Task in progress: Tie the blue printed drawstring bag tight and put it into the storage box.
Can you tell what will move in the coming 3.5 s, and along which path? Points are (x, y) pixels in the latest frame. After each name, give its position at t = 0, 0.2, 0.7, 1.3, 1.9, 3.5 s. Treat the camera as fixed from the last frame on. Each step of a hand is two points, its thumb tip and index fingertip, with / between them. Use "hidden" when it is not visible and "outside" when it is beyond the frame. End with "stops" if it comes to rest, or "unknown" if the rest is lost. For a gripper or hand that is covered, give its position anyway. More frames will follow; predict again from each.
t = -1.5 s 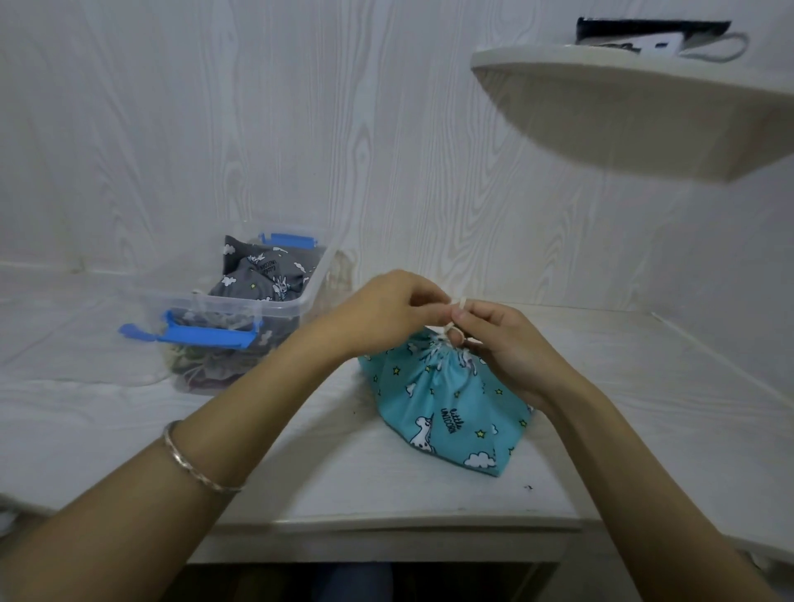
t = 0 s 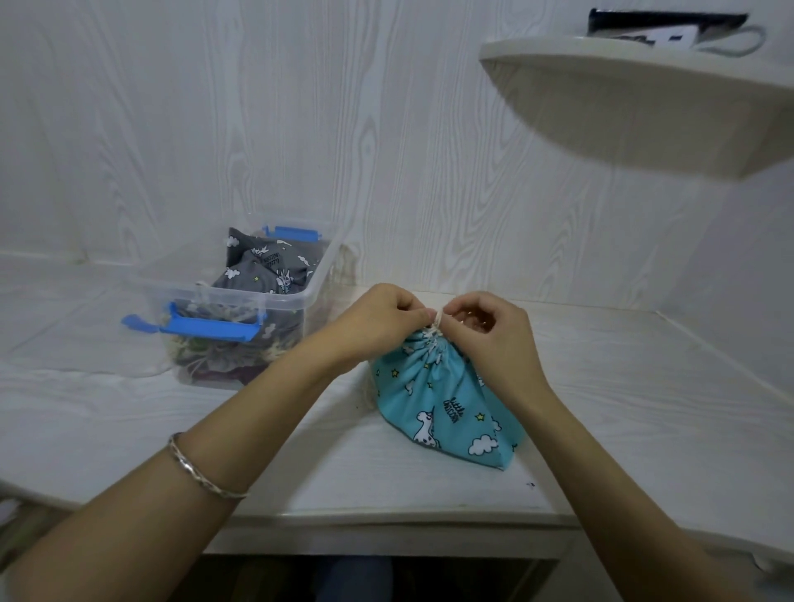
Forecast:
blue printed drawstring bag: (444, 403) (447, 403) (446, 395) (448, 420) stops
left hand: (435, 311)/(431, 334) (436, 308)/(436, 330) (424, 314)/(424, 322) (435, 338)/(430, 337) (439, 336)/(429, 315) (435, 342)/(428, 364)
right hand: (435, 317)/(443, 313) (443, 315)/(447, 315) (481, 323)/(475, 329) (423, 353)/(418, 362) (436, 362)/(433, 341) (431, 346)/(430, 347)

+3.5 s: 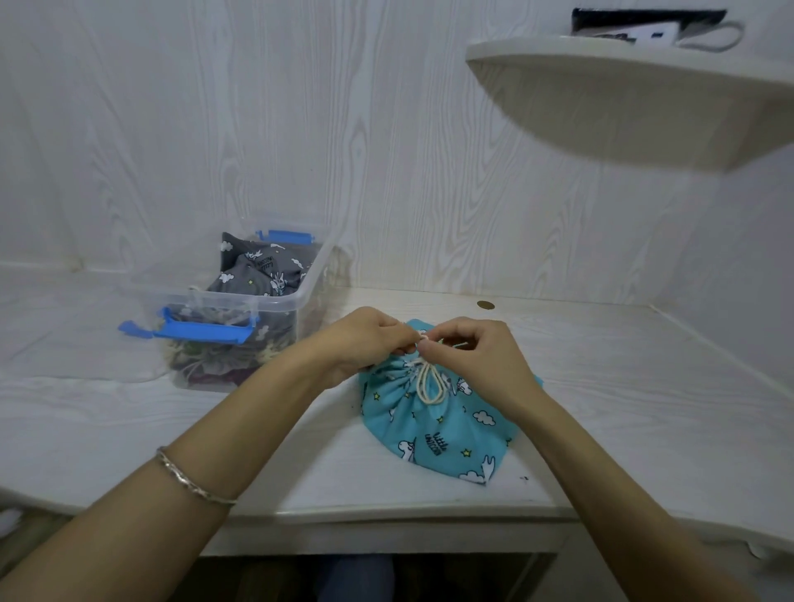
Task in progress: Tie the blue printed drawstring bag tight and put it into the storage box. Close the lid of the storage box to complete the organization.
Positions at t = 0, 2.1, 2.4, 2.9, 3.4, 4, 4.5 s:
blue printed drawstring bag: (442, 416) (273, 173) (246, 236) (250, 267) (256, 266) (242, 269) (230, 272)
clear lid with blue handle: (93, 339) (93, 339) (93, 339) (93, 339) (93, 339) (93, 339) (120, 321)
left hand: (426, 340)/(420, 362) (179, 142)/(217, 133) (198, 239)/(198, 255) (220, 309)/(258, 291) (194, 317)/(258, 304) (205, 277)/(247, 265) (89, 352)/(42, 325)
right hand: (422, 343)/(421, 344) (339, 190)/(329, 190) (275, 208)/(259, 205) (286, 286)/(248, 272) (280, 279)/(236, 250) (252, 269)/(230, 244) (238, 260)/(215, 248)

